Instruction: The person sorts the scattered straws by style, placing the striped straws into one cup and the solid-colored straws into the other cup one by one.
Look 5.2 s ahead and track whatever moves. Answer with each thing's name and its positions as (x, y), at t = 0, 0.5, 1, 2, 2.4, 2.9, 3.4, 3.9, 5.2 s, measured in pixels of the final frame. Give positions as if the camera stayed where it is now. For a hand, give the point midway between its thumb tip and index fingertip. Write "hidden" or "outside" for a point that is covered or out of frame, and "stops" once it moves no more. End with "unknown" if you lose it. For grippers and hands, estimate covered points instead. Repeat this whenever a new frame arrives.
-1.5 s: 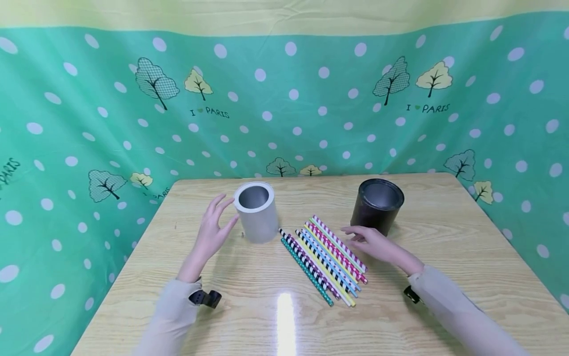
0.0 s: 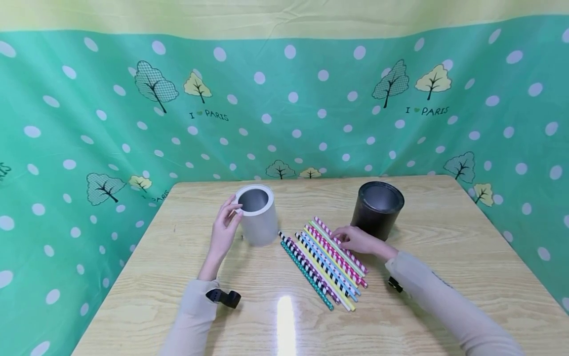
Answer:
pink and white striped straw: (340, 244) (341, 243) (337, 234) (322, 212) (315, 199) (302, 188) (291, 177) (279, 177) (248, 209)
right hand: (332, 243) (332, 243) (330, 232) (318, 209) (313, 197) (298, 188) (285, 178) (274, 179) (299, 210)

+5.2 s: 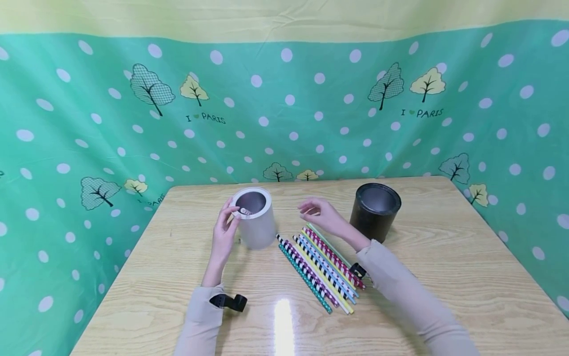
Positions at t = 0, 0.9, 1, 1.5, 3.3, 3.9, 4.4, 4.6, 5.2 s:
pink straw with white dots: (333, 257) (333, 257) (333, 257) (333, 257) (336, 256) (337, 256) (337, 251) (336, 248) (327, 233)
right hand: (297, 212) (315, 234) (316, 235) (318, 243) (320, 246) (319, 248) (321, 242) (321, 238) (315, 220)

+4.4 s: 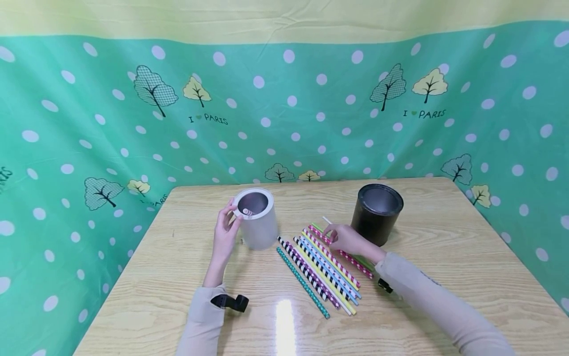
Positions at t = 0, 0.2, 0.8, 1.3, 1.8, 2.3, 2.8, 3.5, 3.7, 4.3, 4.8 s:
pink straw with white dots: (340, 251) (339, 248) (329, 234) (318, 221) (309, 209) (303, 196) (296, 182) (278, 187) (272, 195) (264, 205) (264, 205)
right hand: (323, 243) (323, 239) (317, 220) (311, 207) (307, 195) (304, 183) (300, 175) (281, 182) (279, 184) (296, 201) (303, 219)

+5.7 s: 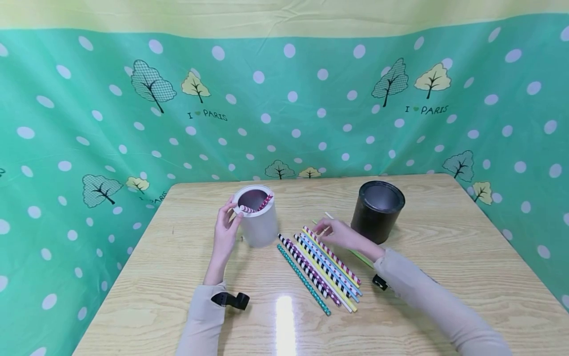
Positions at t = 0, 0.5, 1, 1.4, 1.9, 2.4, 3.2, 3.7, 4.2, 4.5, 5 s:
red and white striped straw: (332, 255) (332, 255) (331, 255) (331, 255) (332, 254) (333, 254) (335, 252) (329, 242) (322, 233) (318, 226) (311, 210)
right hand: (314, 237) (317, 242) (318, 245) (320, 248) (321, 248) (321, 248) (321, 245) (317, 234) (314, 221) (312, 213) (307, 203)

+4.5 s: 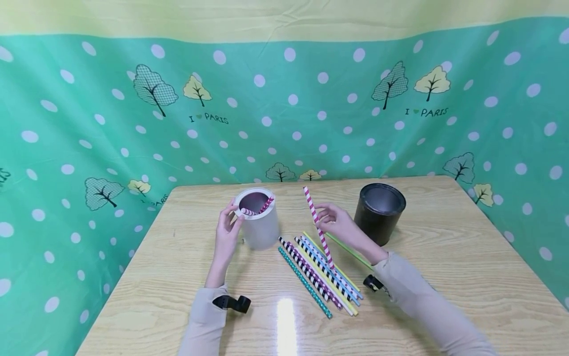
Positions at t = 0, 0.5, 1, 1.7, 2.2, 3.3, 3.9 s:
red and white striped straw: (318, 227) (311, 211) (305, 196) (293, 173) (278, 184) (268, 201) (268, 201)
right hand: (313, 215) (307, 205) (305, 192) (291, 170) (279, 176) (296, 221) (305, 240)

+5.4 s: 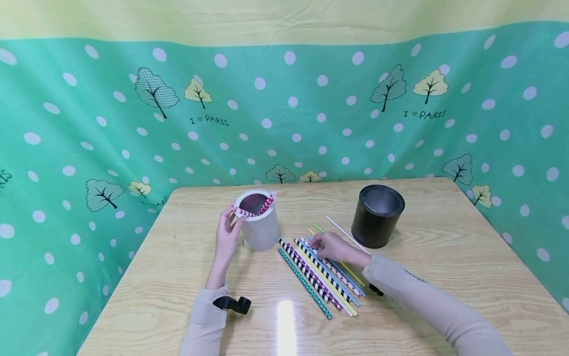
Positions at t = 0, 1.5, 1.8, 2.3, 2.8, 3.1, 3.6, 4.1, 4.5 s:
white straw with red hearts: (333, 266) (334, 260) (332, 258) (327, 253) (319, 248) (315, 244) (309, 235) (303, 211) (297, 195)
right hand: (310, 254) (310, 252) (310, 248) (308, 242) (304, 234) (302, 229) (301, 220) (303, 200) (301, 184)

